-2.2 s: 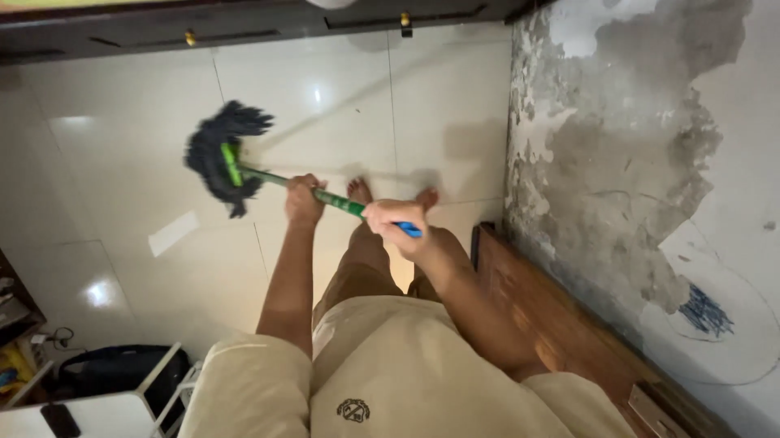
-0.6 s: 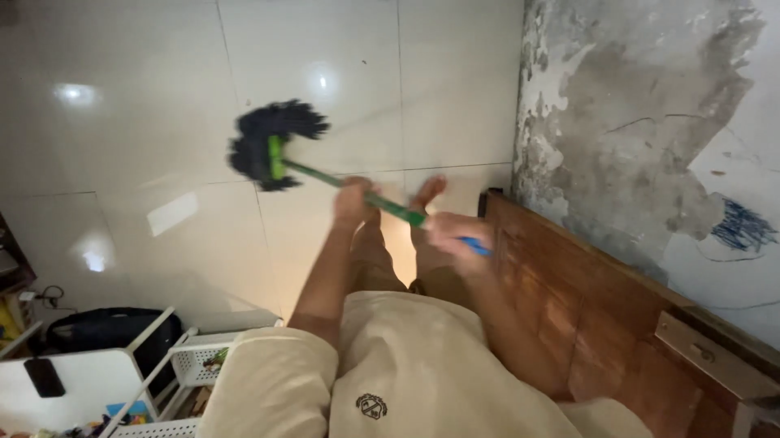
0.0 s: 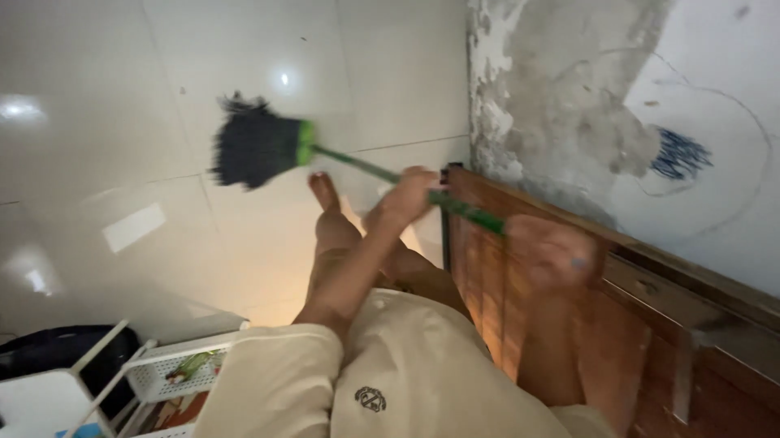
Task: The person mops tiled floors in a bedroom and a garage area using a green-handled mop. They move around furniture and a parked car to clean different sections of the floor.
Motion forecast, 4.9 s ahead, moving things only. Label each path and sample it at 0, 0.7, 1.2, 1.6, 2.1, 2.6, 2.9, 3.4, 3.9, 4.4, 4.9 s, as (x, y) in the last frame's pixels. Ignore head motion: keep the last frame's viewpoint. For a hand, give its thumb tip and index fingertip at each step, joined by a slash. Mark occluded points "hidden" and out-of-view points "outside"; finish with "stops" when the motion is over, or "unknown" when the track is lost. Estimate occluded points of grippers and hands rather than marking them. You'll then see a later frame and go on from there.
green-handled mop: (384, 174) (433, 202) (291, 277) (259, 399) (254, 410) (243, 404) (260, 413) (302, 279) (425, 183) (498, 180) (517, 189)
brown wooden door: (609, 328) (609, 328) (609, 328) (609, 328) (609, 328) (609, 328) (609, 328) (609, 328) (609, 328) (609, 328) outside
left hand: (435, 192)/(441, 181) (519, 213)/(497, 223) (361, 244)/(357, 250) (303, 324)/(306, 320) (300, 327)/(303, 327) (300, 325)/(299, 327) (304, 347)/(307, 346) (368, 229)/(367, 230) (476, 183)/(477, 174) (543, 224)/(539, 221) (549, 242)/(569, 235)
right hand: (534, 244)/(522, 258) (612, 309)/(615, 316) (417, 347)/(430, 340) (296, 437)/(315, 424) outside outside (301, 420)/(321, 411) (411, 342)/(434, 346) (520, 303)/(526, 319) (645, 302)/(667, 289) (647, 258)/(712, 290)

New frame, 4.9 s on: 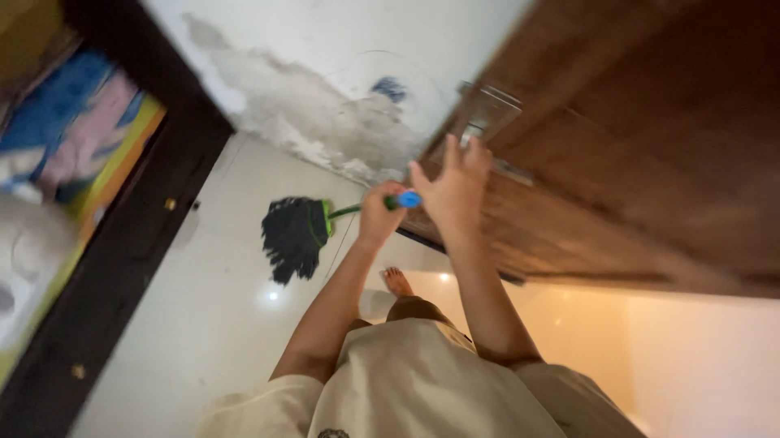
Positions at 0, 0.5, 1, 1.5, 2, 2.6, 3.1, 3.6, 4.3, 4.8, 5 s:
green-handled mop: (356, 208) (351, 224) (341, 245) (348, 289) (359, 319) (389, 303) (450, 293) (551, 293) (502, 274) (517, 282) (559, 293)
brown wooden door: (609, 158) (621, 213) (641, 233) (661, 300) outside stops
left hand: (408, 204)/(407, 190) (408, 201)/(409, 196) (396, 241)/(403, 238) (409, 309)/(397, 305) (415, 337)/(406, 325) (415, 326)/(416, 324) (457, 329)/(466, 329) (535, 341)/(554, 338) (504, 320)/(501, 316) (522, 338)/(514, 329) (563, 350)/(553, 337)
right hand: (415, 164)/(451, 139) (400, 188)/(445, 169) (395, 240)/(439, 238) (407, 346)/(435, 351) (387, 350)/(420, 329) (422, 363)/(417, 386) (498, 370)/(484, 390) (578, 350)/(558, 359) (595, 363)/(588, 377) (614, 387)/(603, 394) (610, 397)/(627, 401)

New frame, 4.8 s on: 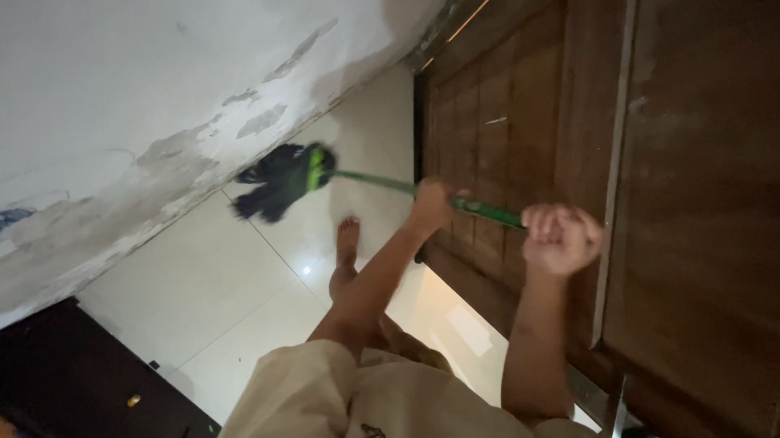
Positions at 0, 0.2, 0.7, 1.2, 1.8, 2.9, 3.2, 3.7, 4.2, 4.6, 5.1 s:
green-handled mop: (400, 185) (440, 156) (403, 191) (434, 130) (318, 200) (310, 333) (370, 347) (412, 347) (380, 368) (339, 312) (331, 217)
brown wooden door: (603, 183) (603, 183) (603, 183) (603, 183) (603, 183) (603, 183) (603, 183) (722, 396) (583, 153) stops
left hand: (457, 206)/(444, 208) (494, 193)/(476, 186) (457, 210)/(451, 215) (489, 164)/(487, 157) (386, 197)/(379, 189) (405, 321)/(398, 320) (465, 342)/(458, 335) (504, 359)/(497, 344) (447, 335)/(440, 321) (379, 270)/(384, 261) (390, 213)/(403, 201)
right hand: (557, 216)/(553, 233) (561, 223)/(577, 221) (577, 191)/(578, 219) (573, 179)/(570, 203) (448, 181)/(449, 201) (428, 348)/(426, 338) (528, 393)/(529, 385) (562, 421)/(577, 414) (462, 406)/(463, 387) (416, 364)/(416, 373) (474, 243)/(472, 269)

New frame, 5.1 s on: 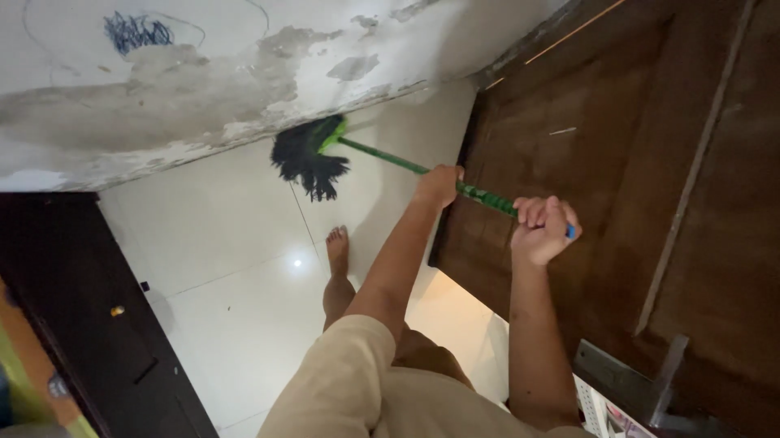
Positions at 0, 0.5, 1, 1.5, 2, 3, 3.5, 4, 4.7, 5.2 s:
green-handled mop: (405, 164) (333, 163) (254, 193) (393, 127) (320, 166) (365, 229) (313, 287) (371, 327) (423, 363) (406, 361)
brown wooden door: (646, 201) (646, 201) (646, 201) (646, 201) (646, 201) (646, 201) (646, 201) (646, 201) (722, 318) (753, 300)
left hand: (449, 186)/(463, 180) (387, 171)/(390, 167) (317, 197)/(317, 193) (451, 153)/(456, 154) (384, 177)/(385, 178) (442, 221)/(430, 234) (381, 271)/(375, 272) (471, 328)/(473, 307) (537, 389)/(526, 379) (513, 362)/(509, 346)
right hand: (554, 202)/(543, 229) (461, 165)/(459, 183) (361, 198)/(352, 205) (497, 172)/(492, 202) (451, 179)/(453, 201) (485, 275)/(505, 293) (429, 301)/(431, 310) (476, 339)/(479, 336) (605, 375)/(630, 366) (530, 368)/(566, 350)

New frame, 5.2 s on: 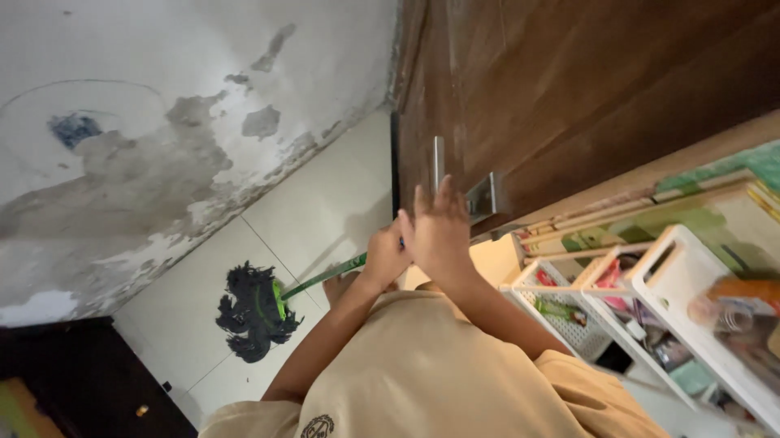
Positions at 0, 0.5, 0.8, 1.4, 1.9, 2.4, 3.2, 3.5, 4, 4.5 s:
green-handled mop: (334, 271) (317, 273) (305, 281) (284, 279) (266, 265) (222, 245) (212, 217) (274, 226) (323, 204) (389, 153)
brown wooden door: (530, 91) (489, 64) (434, 75) (341, 108) (336, 84) (326, 63) (315, 19) (282, 14) stops
left hand: (421, 238)/(413, 228) (401, 237)/(384, 220) (394, 235)/(363, 237) (322, 222)/(318, 237) (285, 196)/(267, 180) (206, 177)/(194, 162) (208, 157)/(198, 156) (289, 182)/(266, 181) (358, 155)/(340, 153) (422, 82)/(415, 92)
right hand: (402, 213)/(421, 187) (371, 268)/(357, 258) (414, 225)/(406, 213) (352, 203)/(338, 186) (277, 178)/(261, 157) (207, 146)/(188, 118) (178, 97)/(144, 84) (269, 152)/(260, 157) (363, 143)/(350, 151) (443, 59)/(420, 72)

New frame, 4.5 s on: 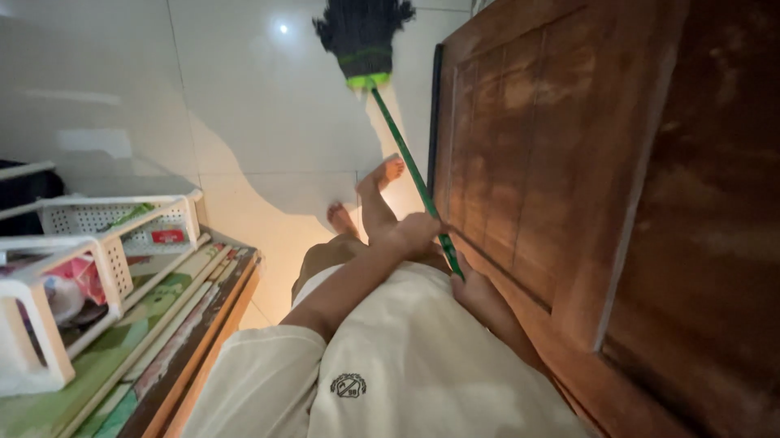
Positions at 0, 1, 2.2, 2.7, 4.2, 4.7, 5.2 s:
green-handled mop: (405, 155) (389, 144) (386, 82) (438, 92) (349, 168) (352, 211) (447, 261)
left hand: (444, 248)/(440, 235) (428, 201)/(428, 186) (451, 118)/(438, 122) (514, 130)/(489, 138) (412, 183)/(401, 189) (401, 225)/(397, 222) (493, 261)/(486, 260)
right hand: (448, 270)/(454, 243) (465, 275)/(461, 243) (573, 136)/(557, 164) (623, 173)/(621, 169) (481, 250)/(479, 257) (487, 286)/(499, 282) (580, 378)/(584, 382)

